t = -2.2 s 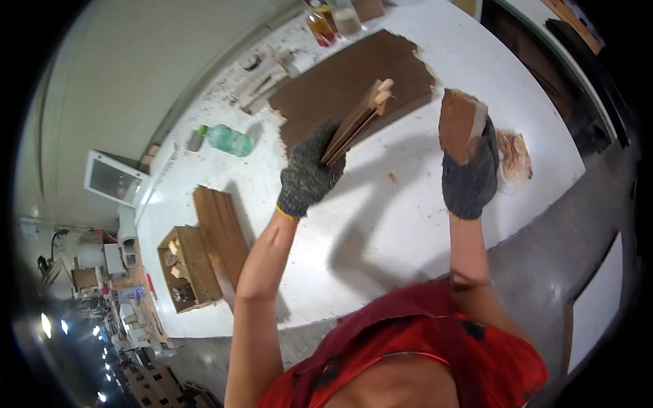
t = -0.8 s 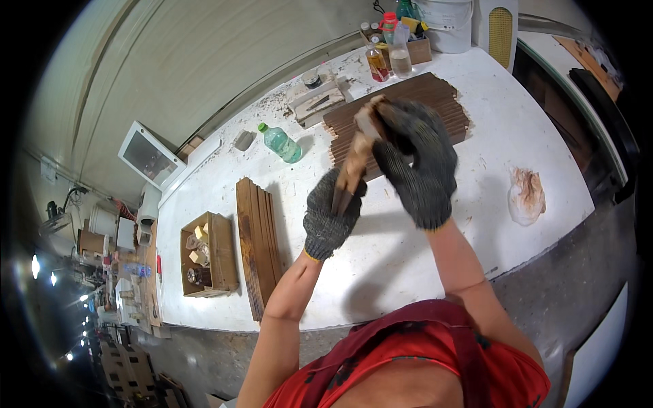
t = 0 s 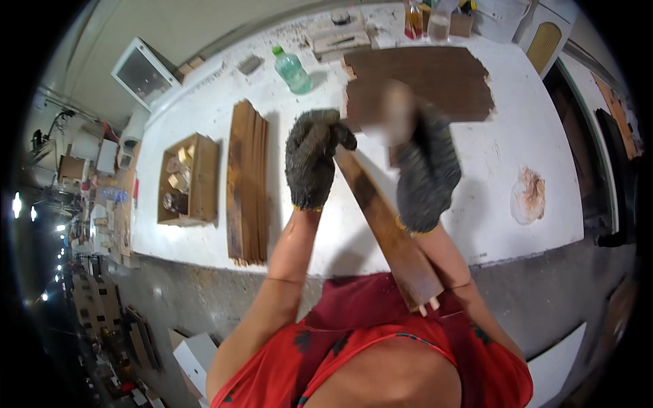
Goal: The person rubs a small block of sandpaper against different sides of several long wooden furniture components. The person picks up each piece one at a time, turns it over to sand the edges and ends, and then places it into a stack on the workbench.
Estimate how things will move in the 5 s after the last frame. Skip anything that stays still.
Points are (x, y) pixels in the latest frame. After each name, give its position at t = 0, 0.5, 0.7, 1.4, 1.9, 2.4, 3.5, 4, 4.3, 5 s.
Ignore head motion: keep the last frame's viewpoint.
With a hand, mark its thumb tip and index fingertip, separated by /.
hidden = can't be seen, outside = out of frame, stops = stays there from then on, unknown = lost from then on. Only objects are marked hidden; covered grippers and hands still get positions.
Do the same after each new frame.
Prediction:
small sanding block: (398, 114) (466, 127) (503, 133) (365, 79) (450, 39) (372, 103) (303, 87) (429, 180) (425, 131) (385, 178)
long wooden slat with dowels: (386, 226) (396, 223) (433, 166) (379, 120) (383, 108) (348, 108) (301, 110) (326, 133) (315, 133) (314, 141)
left hand: (320, 128)/(334, 121) (399, 248)/(431, 233) (415, 173)/(427, 138) (414, 144)/(419, 114) (409, 143)/(406, 113) (374, 135)/(360, 89) (309, 125)/(281, 104) (272, 110)/(263, 98) (245, 110)/(275, 88) (249, 109)/(264, 95)
right hand: (400, 138)/(420, 104) (467, 142)/(477, 126) (496, 146)/(505, 133) (367, 136)/(373, 69) (443, 67)/(463, 16) (379, 121)/(381, 93) (316, 116)/(307, 84) (437, 189)/(431, 180) (429, 145)/(427, 124) (389, 193)/(382, 181)

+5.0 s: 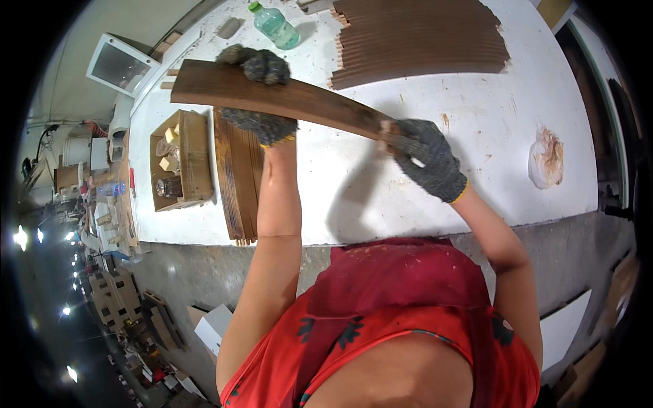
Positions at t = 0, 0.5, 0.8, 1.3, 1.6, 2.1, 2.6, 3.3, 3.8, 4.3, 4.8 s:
small sanding block: (391, 137) (442, 150) (431, 141) (476, 153) (475, 167) (437, 188) (455, 189) (462, 187) (433, 166) (448, 174) (439, 188)
long wooden slat with dowels: (301, 102) (320, 102) (350, 59) (433, 91) (429, 103) (436, 107) (434, 108) (433, 109) (418, 100) (407, 97) (401, 100)
left hand: (216, 78)/(231, 58) (214, 66)/(234, 41) (370, 73)/(357, 40) (412, 126)/(413, 117) (425, 120)/(427, 123) (428, 123)/(437, 117) (420, 120)/(433, 117) (418, 112)/(436, 113) (414, 115)/(423, 108) (406, 103)/(428, 105) (391, 107)/(420, 110)
right hand: (396, 154)/(388, 141) (443, 158)/(438, 144) (438, 145)/(437, 131) (485, 158)/(483, 144) (486, 171)/(483, 157) (439, 208)/(438, 188) (456, 205)/(448, 187) (462, 203)/(454, 186) (426, 187)/(438, 165) (444, 195)/(449, 175) (435, 202)/(429, 187)

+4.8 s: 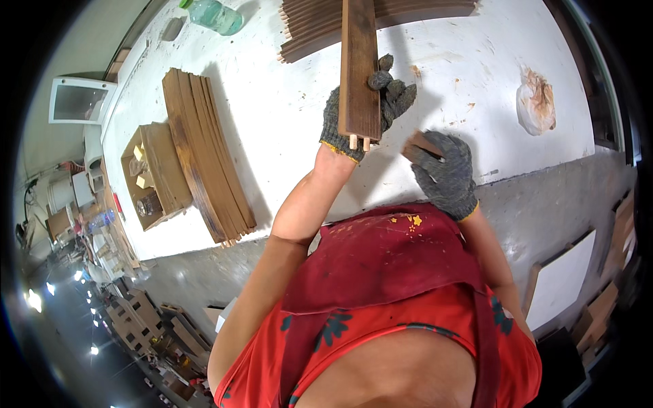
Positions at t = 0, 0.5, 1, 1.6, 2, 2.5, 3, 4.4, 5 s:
small sanding block: (420, 149) (431, 146) (425, 141) (422, 157) (437, 138) (483, 23) (495, 42) outside (503, 55)
long wooden slat with dowels: (359, 59) (302, 66) (185, 151) (192, 149) (195, 145) (183, 159) stops
long wooden slat with dowels: (380, 24) (380, 24) (380, 24) (380, 24) (380, 24) (380, 24) (382, 42) (314, 44) (304, 30)
left hand: (351, 69)/(384, 67) (295, 118)/(312, 104) (215, 198)/(181, 186) (227, 193)/(184, 179) (223, 196)/(187, 179) (244, 181)/(210, 166) (422, 49)/(415, 12) (344, 68)/(318, 13) (329, 45)/(301, 0)
right hand: (419, 165)/(408, 150) (432, 155)/(431, 141) (428, 150)/(423, 133) (425, 163)/(421, 148) (439, 147)/(436, 129) (494, 25)/(487, 17) (504, 47)/(493, 37) (432, 14)/outside (497, 74)/(515, 29)

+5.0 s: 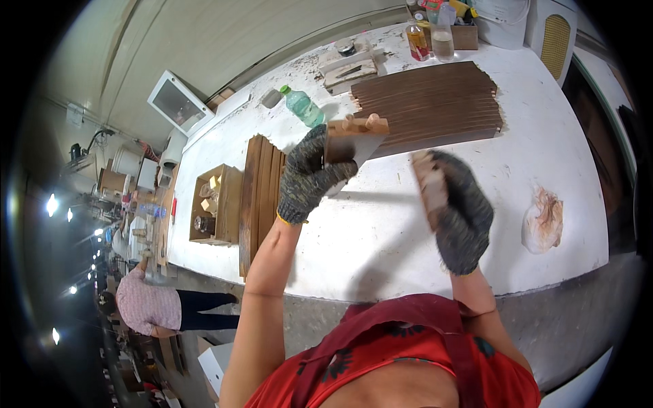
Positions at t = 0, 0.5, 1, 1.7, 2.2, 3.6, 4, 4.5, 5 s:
small sanding block: (430, 186) (347, 182) (308, 105) (258, 122) (331, 210) (336, 184) (361, 208) (400, 250) (449, 231)
long wooden slat with dowels: (352, 151) (338, 166) (320, 177) (306, 137) (270, 154) (302, 141) (305, 148) (366, 162) (400, 182)
left hand: (352, 171)/(344, 137) (333, 161)/(337, 143) (308, 164)/(326, 145) (295, 126)/(298, 108) (215, 134)/(230, 120) (240, 112)/(248, 108) (237, 113)/(245, 110) (359, 170)/(364, 170) (379, 177)/(400, 177)
right hand: (426, 199)/(439, 165) (356, 213)/(350, 173) (324, 129)/(318, 87) (271, 157)/(250, 131) (340, 217)/(330, 212) (342, 191)/(329, 183) (364, 212)/(359, 209) (404, 249)/(397, 243) (452, 236)/(455, 218)

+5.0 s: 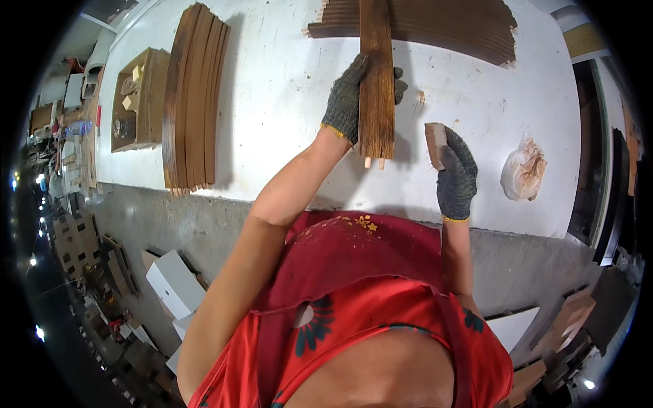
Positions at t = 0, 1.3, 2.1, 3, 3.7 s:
small sanding block: (436, 145) (445, 161) (380, 144) (419, 161) (416, 149)
long wooden slat with dowels: (377, 71) (376, 78) (344, 66) (323, 59) (235, 92)
left hand: (363, 58)/(387, 65) (366, 49)/(388, 57) (344, 60)/(362, 55) (305, 61)/(337, 68) (242, 132)/(223, 109)
right hand: (439, 152)/(446, 133) (442, 173)/(438, 155) (381, 166)/(378, 147) (416, 174)/(421, 156) (419, 160)/(422, 144)

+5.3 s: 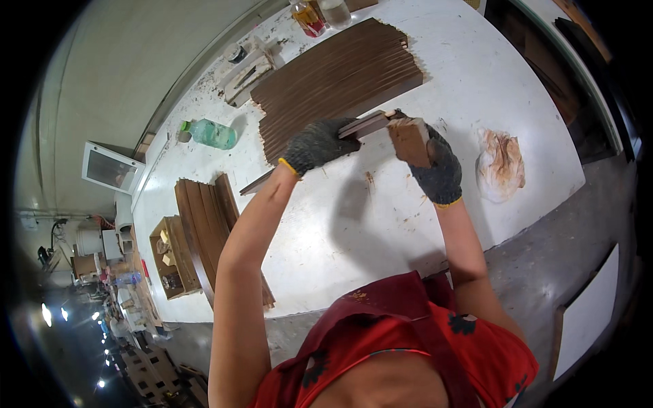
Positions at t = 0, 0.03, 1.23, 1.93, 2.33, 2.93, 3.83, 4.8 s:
small sanding block: (410, 142) (409, 144) (350, 163) (221, 191) (239, 206) (181, 278) (307, 197) (175, 91)
long wooden slat with dowels: (324, 146) (324, 143) (252, 180) (263, 208) (235, 198) (212, 186) (216, 167) (235, 133)
left hand: (355, 147)/(356, 125) (353, 146)/(352, 124) (249, 200)/(240, 166) (274, 197)/(268, 177) (227, 190)/(233, 162) (216, 153)/(209, 125) (149, 147)/(163, 142) (184, 105)/(188, 92)
right hand: (434, 140)/(412, 119) (434, 143)/(412, 120) (369, 181)/(360, 133) (242, 218)/(211, 192) (247, 234)/(220, 164) (214, 290)/(162, 286) (318, 203)/(304, 198) (193, 90)/(163, 80)

